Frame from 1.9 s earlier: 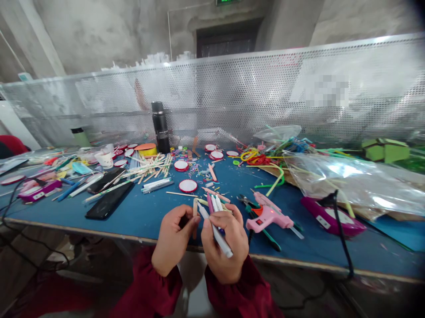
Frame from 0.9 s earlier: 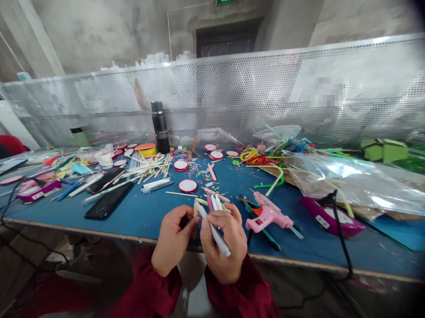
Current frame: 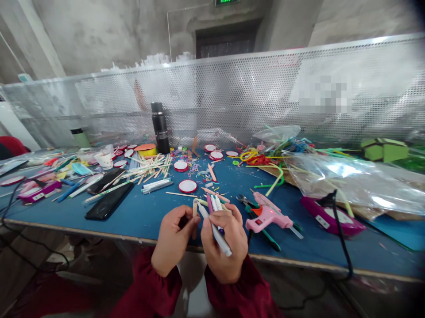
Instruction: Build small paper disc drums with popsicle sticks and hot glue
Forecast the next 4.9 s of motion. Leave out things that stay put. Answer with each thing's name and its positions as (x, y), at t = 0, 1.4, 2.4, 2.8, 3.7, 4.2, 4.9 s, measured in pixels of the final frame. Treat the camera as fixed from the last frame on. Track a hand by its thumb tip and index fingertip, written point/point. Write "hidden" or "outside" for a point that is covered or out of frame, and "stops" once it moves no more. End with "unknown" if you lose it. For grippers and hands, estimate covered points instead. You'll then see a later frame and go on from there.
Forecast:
short wooden popsicle stick: (195, 217) (195, 217) (194, 218) (194, 217) (191, 212) (189, 211) (188, 210)
white marker pen: (215, 230) (215, 232) (215, 231) (215, 232) (209, 220) (200, 220) (196, 216)
left hand: (199, 215)/(195, 225) (200, 216)/(197, 226) (200, 216)/(196, 225) (200, 215)/(196, 225) (198, 212)/(193, 220) (195, 212)/(191, 217) (195, 211)/(191, 215)
right hand: (208, 220)/(209, 225) (208, 221)/(209, 226) (208, 221)/(209, 226) (207, 221)/(208, 227) (200, 217)/(197, 215) (193, 223)/(189, 218) (193, 226)/(186, 217)

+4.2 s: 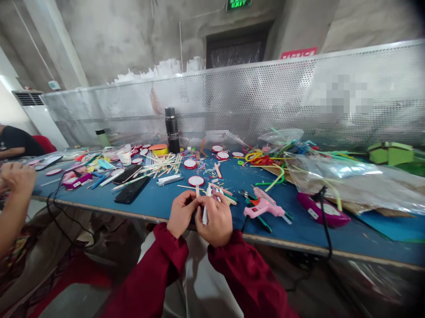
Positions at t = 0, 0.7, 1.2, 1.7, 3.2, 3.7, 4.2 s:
white marker pen: (207, 205) (204, 202) (203, 203) (204, 203) (214, 208) (215, 209) (213, 211)
right hand: (201, 208)/(198, 203) (201, 210)/(196, 202) (199, 210)/(195, 203) (200, 210)/(196, 204) (211, 202)/(205, 192) (211, 205)/(211, 205) (209, 205)/(208, 207)

